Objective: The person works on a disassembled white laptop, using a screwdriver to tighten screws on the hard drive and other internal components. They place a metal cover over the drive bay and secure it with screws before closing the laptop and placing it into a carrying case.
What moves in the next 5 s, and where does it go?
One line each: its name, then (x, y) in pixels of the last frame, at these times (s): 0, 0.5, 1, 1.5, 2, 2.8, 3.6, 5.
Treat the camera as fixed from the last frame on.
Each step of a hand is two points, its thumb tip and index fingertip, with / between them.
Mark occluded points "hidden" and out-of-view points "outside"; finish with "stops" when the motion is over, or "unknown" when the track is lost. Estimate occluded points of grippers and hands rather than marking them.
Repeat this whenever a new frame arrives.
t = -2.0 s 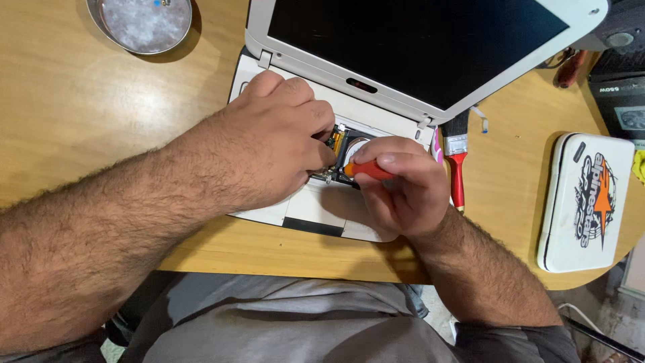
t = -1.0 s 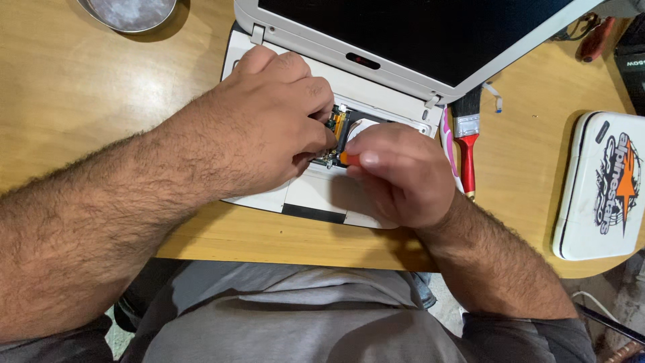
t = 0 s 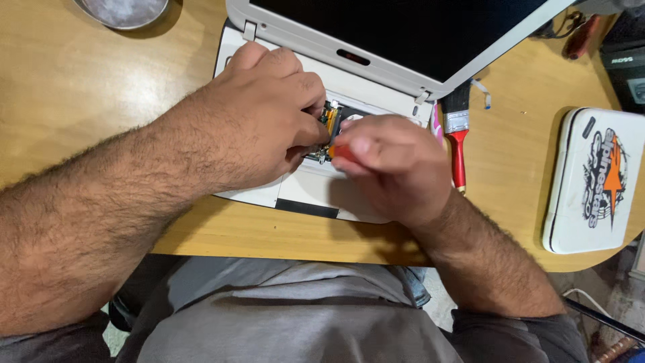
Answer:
red and orange screwdriver: (344, 152) (334, 153) (372, 159) (560, 161) (547, 183) (524, 169) (519, 177) (519, 177)
white laptop with black lid: (338, 111) (338, 111) (338, 111) (338, 111) (338, 111) (338, 111) (352, 98) (338, 86)
round metal bowl: (122, 5) (122, 5) (122, 5) (122, 5) (122, 5) outside outside outside
left hand: (307, 144)/(305, 147) (313, 157)/(314, 147) (308, 154)/(321, 142) (305, 121)/(317, 109) outside (129, 14)/outside (255, 19)/outside outside
right hand: (333, 151)/(353, 148) (331, 157)/(338, 141) (366, 163)/(394, 157) (565, 167)/(617, 181) (548, 180)/(563, 213) (522, 175)/(529, 200) (364, 227)/(400, 167) (371, 220)/(387, 190)

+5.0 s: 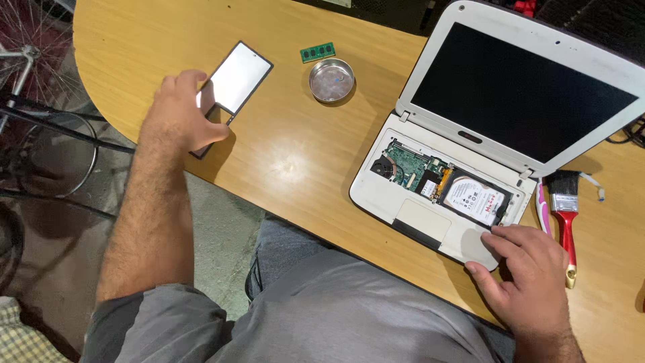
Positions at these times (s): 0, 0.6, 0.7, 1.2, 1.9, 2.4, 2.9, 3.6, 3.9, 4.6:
black-edged metal cover plate: (222, 96) (254, 91) (287, 103) (431, 178) (440, 179) (446, 169) (448, 172) (456, 193) (459, 213) (458, 221)
left hand: (223, 133)/(202, 80) (243, 137)/(233, 84) (262, 150)/(270, 93) (387, 199)/(441, 150) (402, 191)/(456, 150) (412, 178)/(452, 145) (420, 185)/(455, 150) (421, 197)/(464, 164) (424, 210)/(464, 181) (424, 214)/(468, 193)
right hand: (468, 261)/(485, 239) (468, 263)/(486, 238) (472, 263)/(489, 239) (539, 212)/(551, 190) (508, 201)/(518, 196) (523, 198)/(529, 192) (523, 199)/(526, 194) (580, 198)/(570, 194) (551, 209)/(533, 202) (526, 220)/(526, 223)

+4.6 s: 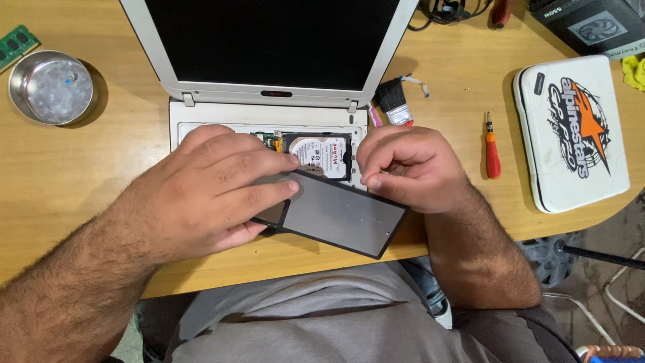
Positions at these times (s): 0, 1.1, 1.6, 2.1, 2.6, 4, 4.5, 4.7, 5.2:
black-edged metal cover plate: (309, 205) (276, 177) (291, 160) (280, 156) (278, 157) (258, 149) stops
left hand: (269, 222)/(292, 187) (238, 215)/(260, 167) (263, 201)/(274, 161) (242, 187)/(262, 152) (225, 187)/(235, 147) (343, 200)/(349, 178) (347, 162)/(344, 157) (339, 167)/(337, 157) (348, 166)/(348, 169)
right hand: (362, 182)/(366, 182) (434, 109)/(427, 128) (373, 155)/(366, 146) (352, 168)/(356, 151) (361, 168)/(356, 160) (374, 160)/(358, 165) (359, 161)/(367, 156) (353, 161)/(350, 154) (351, 172)/(348, 162)

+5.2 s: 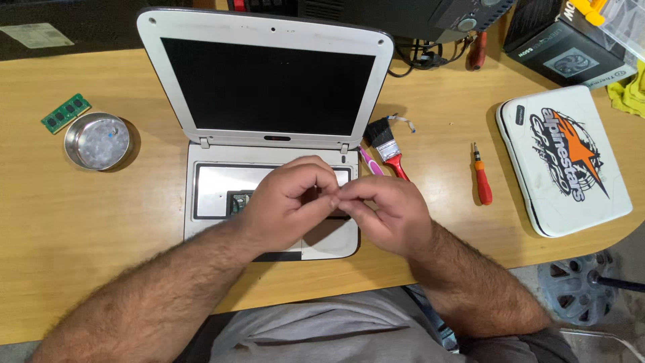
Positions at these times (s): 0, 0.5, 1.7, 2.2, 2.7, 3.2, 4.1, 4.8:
red and orange screwdriver: (481, 176) (481, 176) (481, 176) (481, 176) (481, 176) (498, 157) (385, 185) (382, 189)
tiny screw: hidden hidden hidden hidden (339, 211) (337, 194) stops
left hand: (336, 196)/(336, 199) (339, 212)/(339, 216) (338, 210)/(337, 213) (338, 217)/(335, 218) (333, 209)/(331, 211) (333, 197)/(333, 197) (331, 190)/(333, 190) (333, 192)/(333, 191)
right hand: (340, 201)/(336, 193) (347, 213)/(344, 213) (343, 209)/(345, 210) (344, 215)/(344, 219) (474, 160)/(492, 138) (498, 159)/(518, 153) (397, 194)/(423, 178) (390, 203)/(420, 185)

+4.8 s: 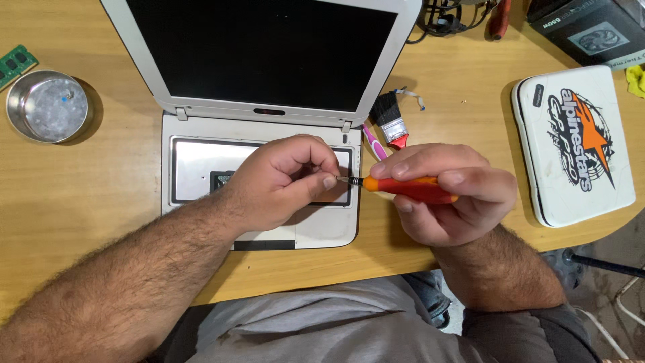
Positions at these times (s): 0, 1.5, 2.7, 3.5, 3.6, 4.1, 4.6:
red and orange screwdriver: (399, 186) (368, 172) (342, 175) (349, 174) (344, 174) (351, 174) (356, 185)
left hand: (332, 178)/(333, 178) (315, 205)/(320, 199) (318, 201)/(321, 196) (314, 204)/(319, 201) (315, 208)/(323, 199) (314, 209)/(318, 202) (313, 206)/(319, 197)
right hand: (403, 198)/(447, 182) (371, 186)/(390, 175) (367, 183)/(367, 171) (359, 192)/(380, 170) (373, 174)/(372, 171) (366, 187)/(368, 169) (345, 202)/(373, 188)

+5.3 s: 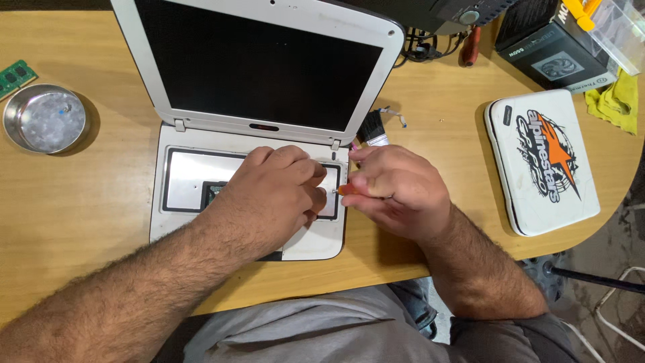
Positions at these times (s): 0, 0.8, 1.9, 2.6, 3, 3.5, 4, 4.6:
red and orange screwdriver: (349, 190) (343, 191) (488, 130) (460, 133) (460, 140) (469, 150) stops
white laptop with black lid: (260, 149) (260, 149) (260, 149) (260, 149) (260, 149) (265, 164) (262, 180) (264, 185)
left hand: (310, 214)/(310, 208) (310, 216)/(311, 207) (180, 175)/(176, 149) (171, 150)/(143, 144) (121, 105)/(50, 24) (52, 136)/(107, 39) (59, 174)/(131, 168) (164, 243)/(133, 181)
right hand: (343, 202)/(365, 194) (346, 198)/(354, 190) (491, 129)/(513, 147) (463, 146)/(468, 148) (446, 137)/(460, 147) (367, 202)/(412, 136) (409, 246)/(402, 176) (341, 258)/(345, 237)

